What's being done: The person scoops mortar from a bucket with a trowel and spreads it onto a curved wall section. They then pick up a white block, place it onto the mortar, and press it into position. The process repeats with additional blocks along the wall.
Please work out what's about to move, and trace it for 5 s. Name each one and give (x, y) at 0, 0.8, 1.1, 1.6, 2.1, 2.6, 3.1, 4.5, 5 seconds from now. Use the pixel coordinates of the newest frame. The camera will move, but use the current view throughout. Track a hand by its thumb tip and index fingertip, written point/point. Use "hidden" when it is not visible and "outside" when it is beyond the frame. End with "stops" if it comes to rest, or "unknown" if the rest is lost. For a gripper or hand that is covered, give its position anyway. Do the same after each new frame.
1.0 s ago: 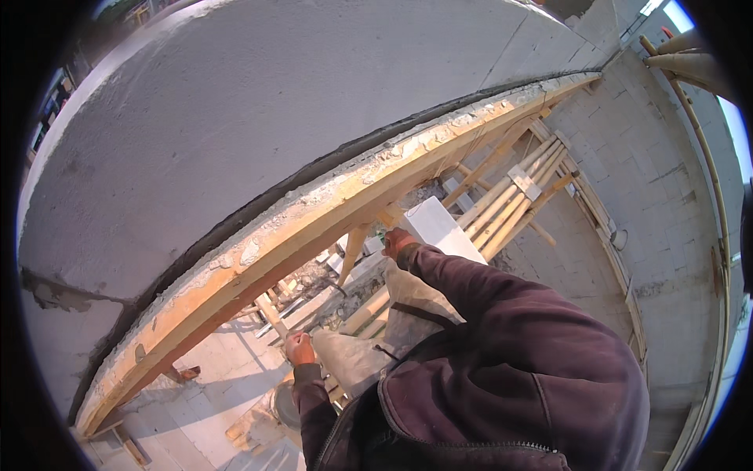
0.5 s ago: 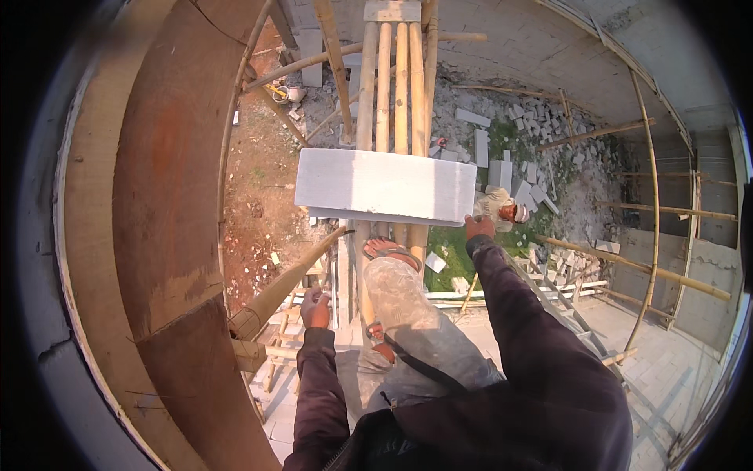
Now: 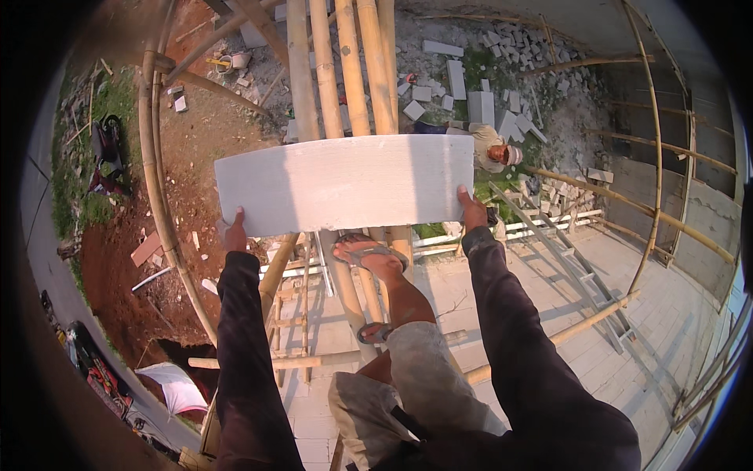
white concrete block: (347, 184) (343, 224) (345, 238) (396, 444) hidden hidden hidden hidden hidden
left hand: (240, 207)/(231, 212) (281, 236)/(251, 219) (295, 242)/(290, 206) (337, 381)/(300, 355) unknown
right hand: (460, 188)/(459, 192) (468, 156)/(482, 128) (436, 189)/(412, 159) (491, 250)/(432, 229) unknown

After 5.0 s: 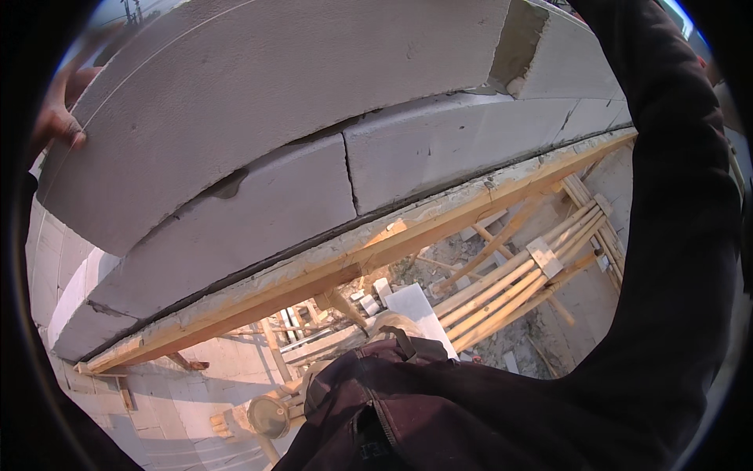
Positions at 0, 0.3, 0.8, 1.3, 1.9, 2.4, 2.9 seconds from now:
white concrete block: (282, 80) (293, 70) (325, 55) (337, 55) (303, 79) (254, 103) (291, 76)
left hand: (90, 154)/(122, 40) (93, 134)/(131, 23) (127, 114)/(159, 7) (143, 98)/outside (142, 101)/(163, 42) (127, 170)/(131, 82) (149, 237)/(110, 184)

